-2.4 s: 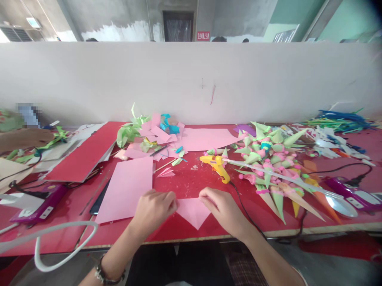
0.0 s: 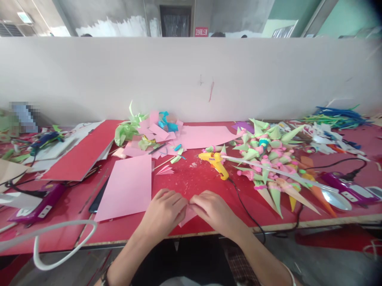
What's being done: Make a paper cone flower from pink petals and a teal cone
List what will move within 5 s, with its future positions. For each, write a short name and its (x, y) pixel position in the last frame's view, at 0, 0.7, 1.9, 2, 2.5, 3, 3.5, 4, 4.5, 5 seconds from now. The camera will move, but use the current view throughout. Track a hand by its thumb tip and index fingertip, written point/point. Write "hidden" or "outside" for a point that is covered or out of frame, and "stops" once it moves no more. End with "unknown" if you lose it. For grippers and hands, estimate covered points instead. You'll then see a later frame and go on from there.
pink paper square folded into a triangle: (188, 215) (193, 191) (184, 199) (183, 199) (181, 191) (183, 190) (188, 195) (186, 194) (187, 195) (178, 200)
left hand: (183, 203)/(182, 208) (164, 195)/(168, 190) (167, 197)/(171, 196) (165, 195)/(170, 196) (175, 208)/(178, 204) (178, 197)/(178, 201) (183, 202)/(186, 203) (185, 202)/(185, 199) (182, 207)/(184, 203) (183, 202)/(186, 202)
right hand: (192, 203)/(195, 210) (207, 188)/(207, 194) (205, 189)/(201, 184) (205, 192)/(199, 183) (200, 199)/(198, 205) (192, 196)/(189, 202) (187, 203)/(184, 206) (188, 202)/(185, 199) (189, 202)/(184, 202) (187, 207)/(184, 201)

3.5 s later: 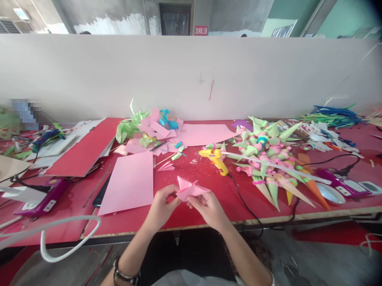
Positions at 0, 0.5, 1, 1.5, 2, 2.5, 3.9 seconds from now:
pink paper square folded into a triangle: (189, 189) (187, 188) (188, 189) (179, 193) (182, 198) stops
left hand: (184, 196)/(187, 197) (186, 195)/(186, 193) (183, 200)/(185, 197) (185, 196)/(187, 195) (186, 195)/(189, 206) (185, 196)/(183, 207) (176, 193)/(177, 213)
right hand: (189, 196)/(185, 199) (189, 195)/(187, 193) (190, 196)/(186, 196) (188, 200)/(185, 194) (193, 191)/(193, 198) (190, 195)/(188, 200) (186, 209)/(186, 181)

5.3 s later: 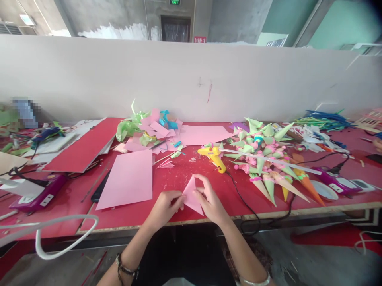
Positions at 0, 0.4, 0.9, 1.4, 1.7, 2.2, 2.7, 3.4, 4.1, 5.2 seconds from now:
pink paper square folded into a triangle: (192, 196) (189, 195) (192, 191) (191, 192) (190, 193) (194, 199) (189, 192) (189, 192) (182, 207) (186, 192)
left hand: (185, 195)/(180, 209) (181, 192)/(175, 208) (186, 198)/(186, 212) (188, 202)/(185, 211) (189, 202)/(192, 211) (190, 204)/(185, 215) (188, 200)/(185, 211) (187, 200)/(182, 215) (182, 194)/(181, 203) (184, 195)/(184, 203)
right hand: (195, 191)/(193, 176) (192, 200)/(181, 193) (191, 196)/(195, 202) (190, 198)/(195, 199) (189, 197)/(190, 189) (192, 190)/(194, 204) (188, 197)/(192, 208) (191, 193)/(197, 209) (184, 206)/(196, 217) (192, 194)/(196, 205)

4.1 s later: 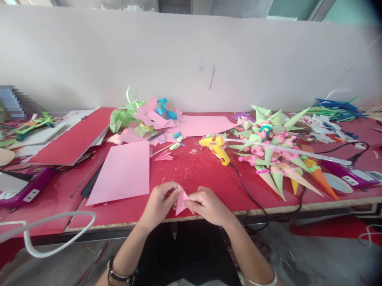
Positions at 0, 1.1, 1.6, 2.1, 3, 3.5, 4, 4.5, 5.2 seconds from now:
pink paper square folded into a triangle: (181, 202) (185, 186) (184, 184) (181, 184) (179, 175) stops
flat pink paper sheet: (122, 172) (122, 172) (122, 172) (122, 172) (125, 171) (121, 160) (99, 126) (170, 101) (192, 126)
left hand: (181, 188)/(181, 198) (184, 190)/(184, 198) (181, 187)/(184, 198) (172, 186)/(173, 183) (124, 196)/(120, 171) (101, 184)/(103, 163) (77, 154)/(63, 134) (158, 119)/(160, 101) (179, 135)/(185, 130)
right hand: (184, 201)/(197, 213) (193, 188)/(197, 200) (194, 186)/(194, 195) (192, 186)/(194, 199) (193, 178)/(189, 169) (192, 186)/(186, 185) (191, 186)/(185, 187) stops

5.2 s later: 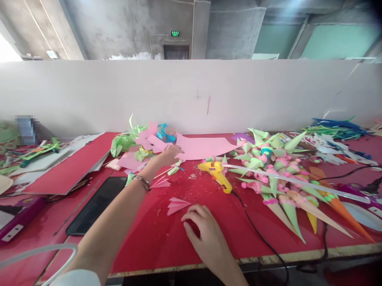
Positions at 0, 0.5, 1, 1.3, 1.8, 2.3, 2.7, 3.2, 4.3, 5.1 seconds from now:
small folded pink paper petal: (161, 183) (164, 184) (146, 174) (134, 167) (130, 163) (139, 167) (153, 172) (158, 175) (153, 168) (153, 169)
thin wooden stick: (162, 173) (162, 173) (162, 173) (144, 184) (150, 201) (144, 178) (168, 205) (170, 221) (161, 181) (168, 171)
left hand: (178, 159)/(184, 153) (168, 190)/(169, 183) (152, 172)/(151, 176) (138, 157)/(140, 164) (122, 149)/(131, 160) (142, 159)/(147, 159) (156, 171)/(154, 172) (162, 175)/(162, 176) (158, 170)/(157, 171) (156, 168)/(153, 173)
right hand: (189, 223)/(182, 223) (189, 223)/(182, 225) (173, 192)/(169, 191) (166, 177)/(158, 177) (158, 179)/(155, 181) (165, 170)/(163, 172) (178, 216)/(178, 202) (178, 203)/(175, 199) (166, 191)/(173, 188) (177, 183)/(177, 185)

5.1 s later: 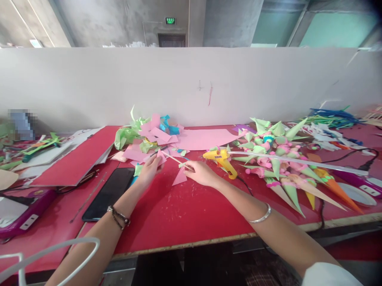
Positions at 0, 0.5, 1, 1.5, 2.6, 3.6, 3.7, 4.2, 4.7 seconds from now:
small folded pink paper petal: (161, 158) (172, 158) (181, 164) (186, 167) (191, 171) (194, 170) (194, 169) (195, 172) (195, 175)
thin wooden stick: (175, 160) (181, 159) (184, 171) (189, 176) (191, 178) hidden hidden (192, 177) (190, 183)
left hand: (163, 157)/(161, 162) (173, 163)/(169, 169) (179, 166)/(177, 180) (185, 173)/(181, 184) (187, 179)/(184, 186) (187, 174)/(180, 185) (186, 172)/(180, 185) (188, 178)/(180, 181) (192, 185)/(187, 176)
right hand: (185, 170)/(185, 173) (190, 163)/(187, 165) (192, 171)/(196, 176) (191, 176)/(191, 178) (191, 178)/(188, 177) (193, 176)/(189, 176) (193, 175)/(190, 176) (194, 177)/(187, 178) (196, 181)/(198, 191)

